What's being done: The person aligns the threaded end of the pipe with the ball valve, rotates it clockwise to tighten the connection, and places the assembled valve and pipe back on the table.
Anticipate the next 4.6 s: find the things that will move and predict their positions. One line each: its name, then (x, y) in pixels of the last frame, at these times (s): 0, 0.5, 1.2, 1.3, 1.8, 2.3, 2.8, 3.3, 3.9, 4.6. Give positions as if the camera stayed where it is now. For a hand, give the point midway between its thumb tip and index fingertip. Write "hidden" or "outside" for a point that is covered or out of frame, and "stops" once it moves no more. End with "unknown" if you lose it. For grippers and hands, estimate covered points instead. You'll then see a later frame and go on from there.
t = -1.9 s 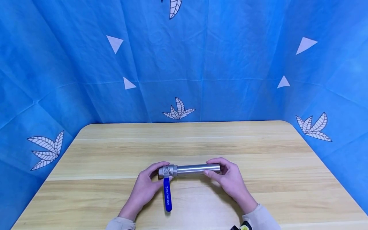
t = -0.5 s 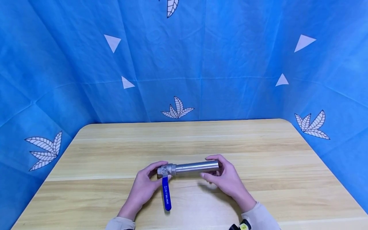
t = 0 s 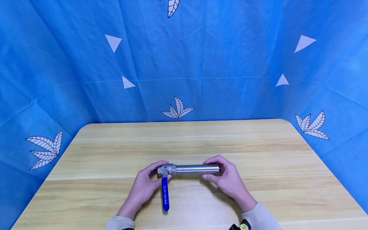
right hand: (202, 172) (202, 168) (203, 167) (203, 167) (202, 167) (201, 170) (202, 171) (202, 168) (205, 168) (209, 167)

